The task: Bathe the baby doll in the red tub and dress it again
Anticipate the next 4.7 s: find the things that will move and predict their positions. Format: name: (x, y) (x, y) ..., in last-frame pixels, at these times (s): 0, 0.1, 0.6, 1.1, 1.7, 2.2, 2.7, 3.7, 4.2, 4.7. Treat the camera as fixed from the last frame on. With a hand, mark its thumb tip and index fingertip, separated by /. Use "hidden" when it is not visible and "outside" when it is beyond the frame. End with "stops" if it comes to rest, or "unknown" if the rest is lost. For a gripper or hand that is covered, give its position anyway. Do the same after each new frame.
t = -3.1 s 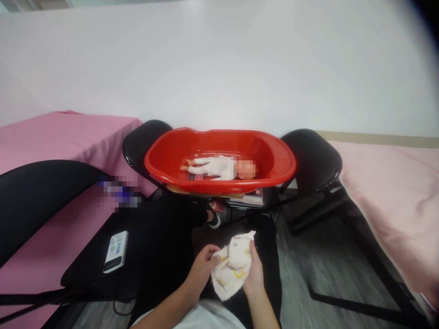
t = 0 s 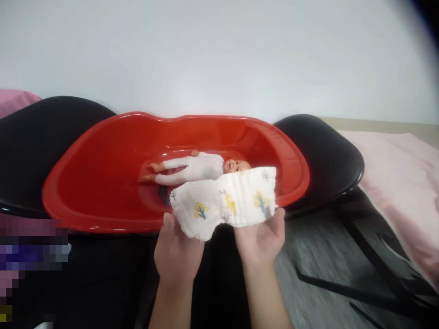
white patterned washcloth: (224, 201) (224, 201) (232, 209) (241, 214) (226, 210) (210, 211) (201, 211) (210, 216) (211, 215) (216, 222)
right hand: (284, 205)/(264, 182) (268, 205)/(259, 182) (279, 203)/(261, 182) (284, 204)/(266, 184) (273, 201)/(262, 184) (250, 204)/(266, 189) (249, 209)/(248, 196) (257, 208)/(255, 203) (260, 204)/(260, 204) (245, 212)/(261, 219)

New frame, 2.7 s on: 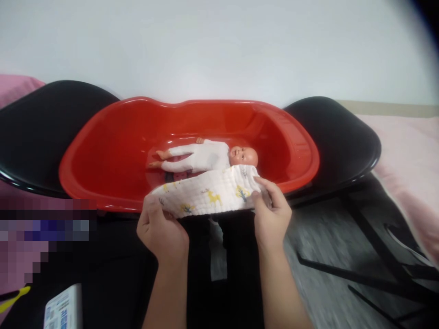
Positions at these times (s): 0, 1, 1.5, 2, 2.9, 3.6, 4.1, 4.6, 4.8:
white patterned washcloth: (208, 192) (216, 197) (218, 197) (223, 202) (218, 210) (235, 209) (231, 194) (204, 160) (204, 165)
left hand: (151, 195)/(166, 201) (168, 190)/(163, 194) (174, 191)/(159, 194) (193, 194)/(183, 197) (205, 210)/(200, 196) (204, 200)/(191, 179) (215, 169)/(210, 160) unknown
right hand: (255, 192)/(254, 180) (263, 191)/(261, 186) (266, 187)/(267, 187) (251, 194)/(267, 201) (207, 228)/(217, 210) (256, 194)/(238, 182) (234, 197)/(230, 183) (212, 168)/(209, 161) (211, 174)/(207, 166)

